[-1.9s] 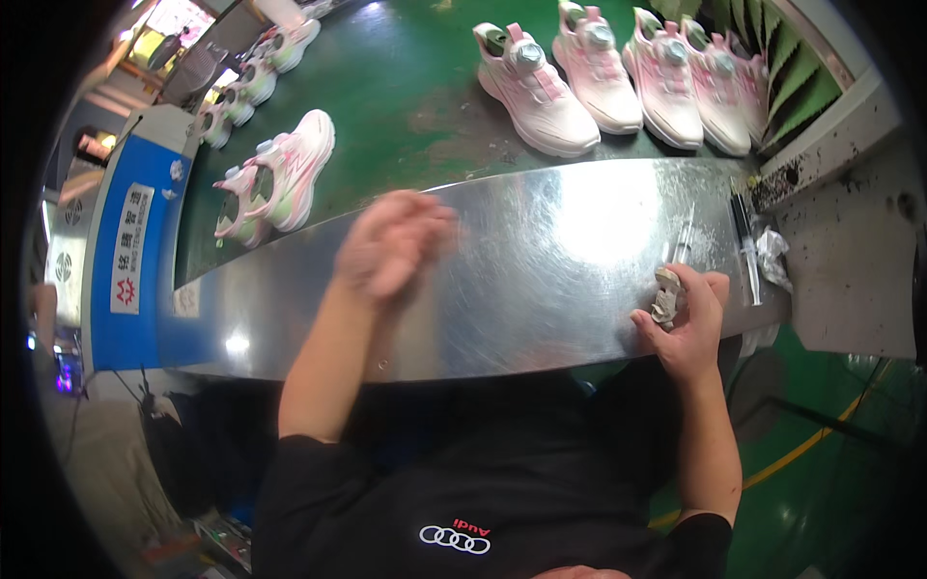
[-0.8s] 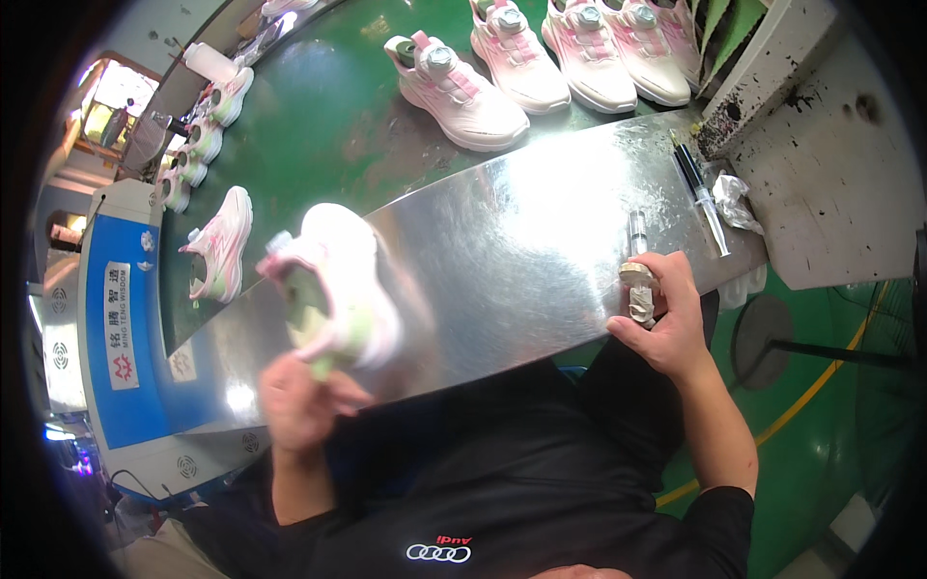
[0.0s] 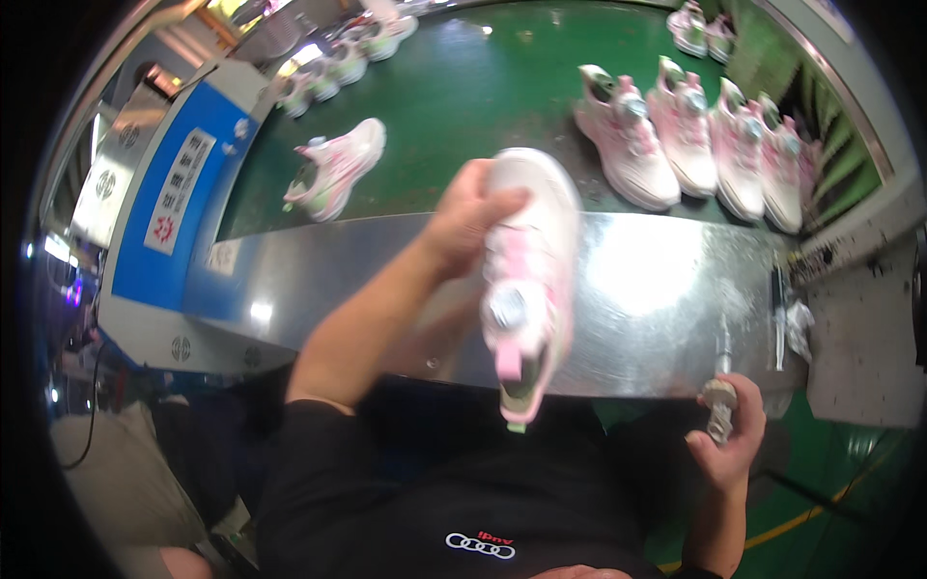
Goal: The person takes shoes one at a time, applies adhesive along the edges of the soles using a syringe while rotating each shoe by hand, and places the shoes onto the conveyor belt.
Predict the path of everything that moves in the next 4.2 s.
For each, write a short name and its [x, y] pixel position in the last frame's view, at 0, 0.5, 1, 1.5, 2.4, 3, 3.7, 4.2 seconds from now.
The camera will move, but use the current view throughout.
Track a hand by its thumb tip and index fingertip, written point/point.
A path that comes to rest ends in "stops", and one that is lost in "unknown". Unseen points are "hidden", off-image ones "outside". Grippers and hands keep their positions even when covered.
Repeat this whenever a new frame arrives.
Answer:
clear adhesive syringe with taped grip: [721, 373] [694, 383] [653, 379] [645, 388] [653, 411] [633, 406] [643, 393] [633, 411]
pink and white dial sneaker: [527, 275] [536, 327] [511, 339] [501, 329] [491, 341] [475, 340] [501, 308] [522, 297]
left hand: [522, 190]/[516, 170] [533, 326]/[554, 237] [540, 369]/[567, 273] [538, 367]/[561, 272] [528, 379]/[557, 279] [522, 381]/[551, 280] [497, 315]/[520, 231] [484, 256]/[526, 221]
right hand: [686, 438]/[721, 376] [799, 511]/[734, 410] [779, 519]/[701, 407] [731, 560]/[692, 420] outside/[699, 450] outside/[679, 448] [697, 558]/[673, 435] [673, 544]/[651, 438]

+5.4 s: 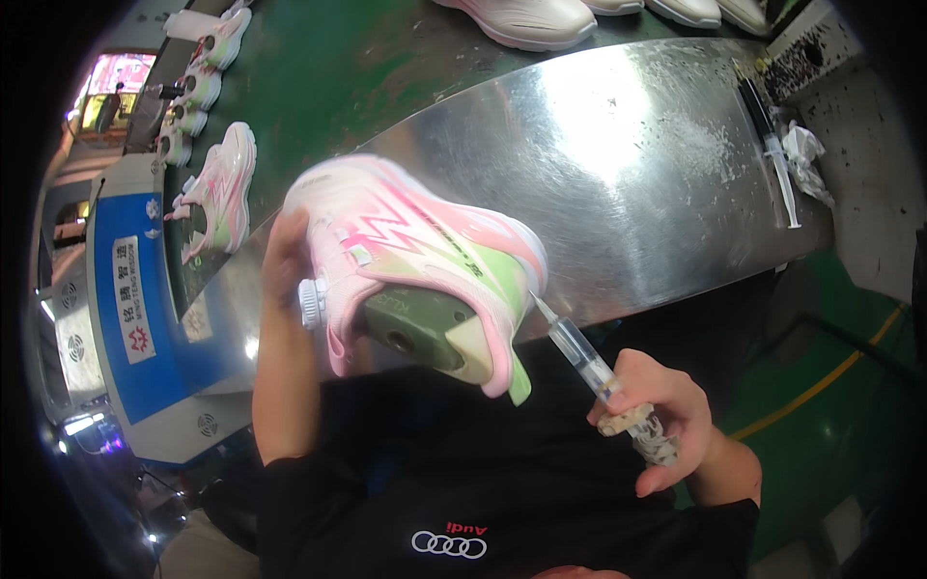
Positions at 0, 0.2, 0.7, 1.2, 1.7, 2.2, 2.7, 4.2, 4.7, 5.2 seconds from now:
clear adhesive syringe with taped grip: [594, 371] [569, 358] [546, 375] [560, 456] [648, 527] [661, 506] [649, 478] [719, 488] [654, 184] [657, 171]
pink and white dial sneaker: [413, 268] [402, 276] [429, 315] [448, 326] [470, 338] [500, 323] [477, 301] [451, 324] [373, 233] outside
left hand: [295, 210]/[343, 195] [302, 273]/[322, 250] [370, 416]/[398, 349] [454, 444]/[501, 369] [547, 424]/[591, 346] [583, 388]/[610, 321] [585, 377]/[632, 334] [544, 408]/[592, 354] [353, 340]/[379, 263] [463, 12]/[471, 23]
right hand: [632, 498]/[607, 402] [587, 477]/[575, 391] [554, 494]/[547, 413] [567, 569]/[555, 488] outside outside/[618, 560] [589, 528]/[603, 514] [616, 529]/[659, 533] [606, 273]/[638, 200] [604, 254]/[649, 185]

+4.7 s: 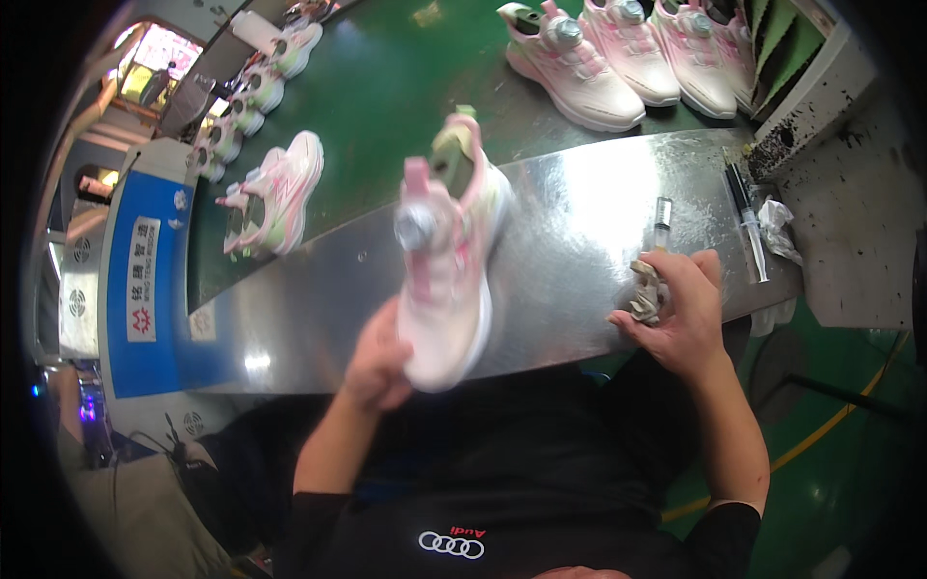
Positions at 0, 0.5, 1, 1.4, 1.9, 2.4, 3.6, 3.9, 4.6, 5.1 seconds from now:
clear adhesive syringe with taped grip: [658, 249] [660, 241] [661, 238] [655, 247] [664, 256] [679, 294] [501, 374] [507, 371] [546, 341] [555, 357]
pink and white dial sneaker: [449, 261] [511, 66] [507, 75] stops
pink and white dial sneaker: [287, 194] [287, 194] [287, 194] [289, 187] [387, 266] [390, 261] [448, 349] [440, 340] [424, 312] [419, 296]
left hand: [410, 347]/[432, 292] [529, 99]/[529, 108] [258, 262]/[253, 258] [290, 201]/[259, 184] [367, 367]/[327, 284] [357, 184]/[364, 189] [425, 369]/[416, 248] [409, 365]/[405, 235] [370, 302]/[378, 198] [344, 251]/[391, 198]
right hand: [618, 315]/[646, 260] [618, 301]/[653, 250] [610, 311]/[650, 256] [611, 304]/[648, 254] [622, 318]/[657, 263] [647, 356]/[682, 284] outside/[555, 407] outside/[554, 407] [675, 534]/[589, 377] [651, 495]/[586, 381]

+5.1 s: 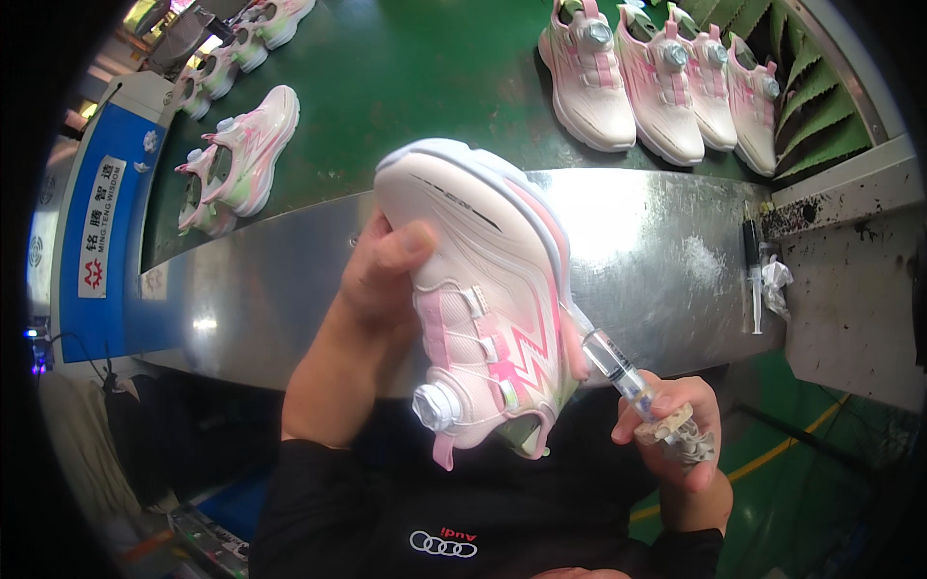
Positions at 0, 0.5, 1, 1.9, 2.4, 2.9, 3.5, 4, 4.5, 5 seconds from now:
clear adhesive syringe with taped grip: [626, 379] [621, 421] [620, 417] [581, 396] [574, 412] [590, 483] [663, 527] [653, 512] [639, 495] [707, 481]
pink and white dial sneaker: [481, 297] [475, 287] [465, 290] [419, 306] [468, 353] [491, 370] [538, 366] [553, 344] [565, 321] [549, 349]
left hand: [420, 236]/[467, 181] [402, 187]/[476, 176] [407, 170]/[460, 165] [319, 303]/[342, 277] [397, 444]/[416, 376] [473, 476]/[516, 413] [571, 447]/[603, 403] [598, 418]/[624, 391] [613, 406]/[647, 376] [559, 458]/[602, 423]
right hand: [700, 498]/[652, 404] [676, 526]/[640, 444] [663, 518]/[636, 441] [580, 499]/[584, 422] [571, 514]/[580, 444] outside/[593, 517] outside/[647, 571] outside/[621, 553] [592, 531]/[608, 518] [627, 524]/[683, 500]

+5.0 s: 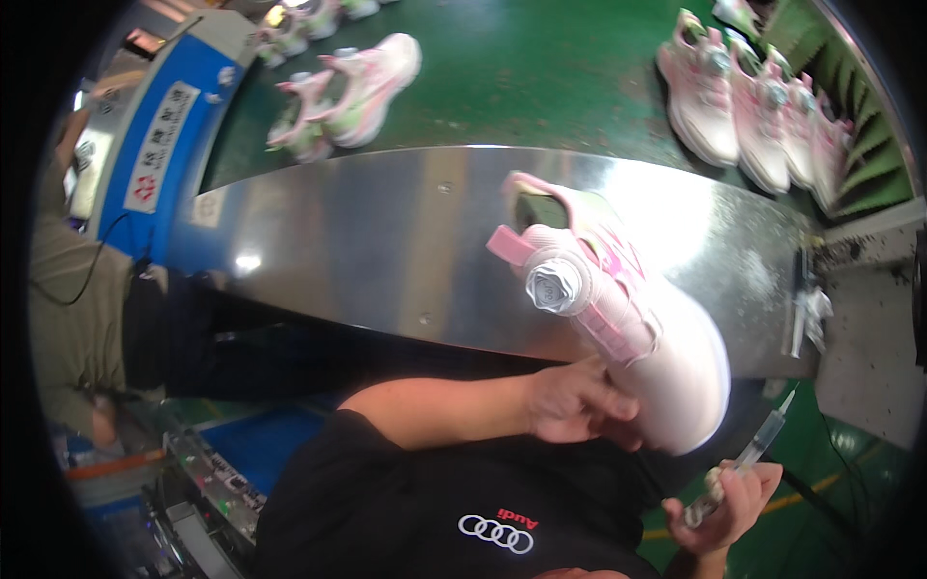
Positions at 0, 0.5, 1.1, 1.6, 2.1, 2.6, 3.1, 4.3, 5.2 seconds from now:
clear adhesive syringe with taped grip: [747, 457] [720, 366] [765, 319] [763, 317] [758, 345] [744, 334] [756, 355] [733, 358] [705, 348]
pink and white dial sneaker: [623, 311] [598, 119] [639, 82] stops
pink and white dial sneaker: [368, 90] [368, 90] [368, 90] [368, 88] [521, 204] [496, 203] [578, 238] [584, 322] [562, 266]
left hand: [623, 415]/[660, 390] [579, 185]/[593, 170] [281, 116]/[305, 124] [310, 100]/[321, 108] [498, 291]/[517, 309] [420, 134]/[418, 148] [561, 155]/[589, 122] [567, 338]/[613, 216] [530, 223]/[557, 149]
right hand: [666, 500]/[726, 473] [661, 425]/[708, 382] [755, 349]/[758, 344] [764, 354]/[765, 354] [741, 396]/[742, 363] [707, 388]/[734, 340] [713, 500]/[755, 382] [836, 520]/[799, 391] [764, 506]/[740, 380]

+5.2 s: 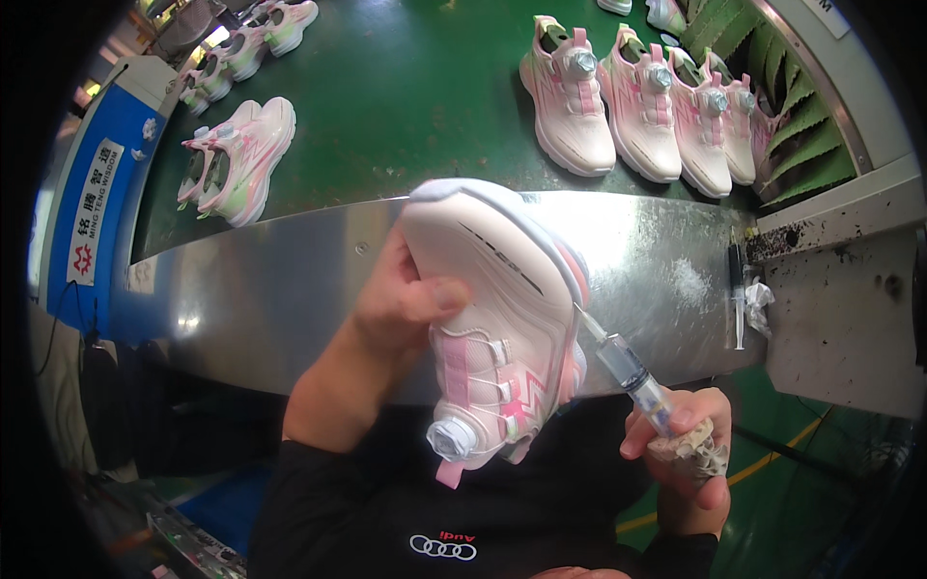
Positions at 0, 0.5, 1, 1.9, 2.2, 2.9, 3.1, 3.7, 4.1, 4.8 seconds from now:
clear adhesive syringe with taped grip: [643, 389] [609, 422] [606, 442] [577, 402] [565, 412] [575, 464] [602, 502] [662, 520] [649, 514] [635, 505]
pink and white dial sneaker: [497, 321] [485, 300] [487, 301] [419, 317] [419, 339] [469, 373] [486, 376] [545, 370] [555, 350] [563, 341]
left hand: [458, 297]/[480, 204] [419, 227]/[484, 195] [404, 187]/[478, 183] [334, 299]/[344, 273] [337, 374]/[343, 335] [447, 481]/[476, 413] [480, 481]/[520, 425] [582, 445]/[605, 412] [596, 427]/[615, 402] [609, 424]/[634, 395]
right hand: [719, 520]/[680, 418] [671, 528]/[630, 446] [655, 533]/[625, 464] [582, 497]/[584, 431] [566, 504]/[570, 438] [590, 561]/[582, 492] outside/[609, 535] outside/[652, 560] [594, 578]/[620, 547] [586, 544]/[605, 529]

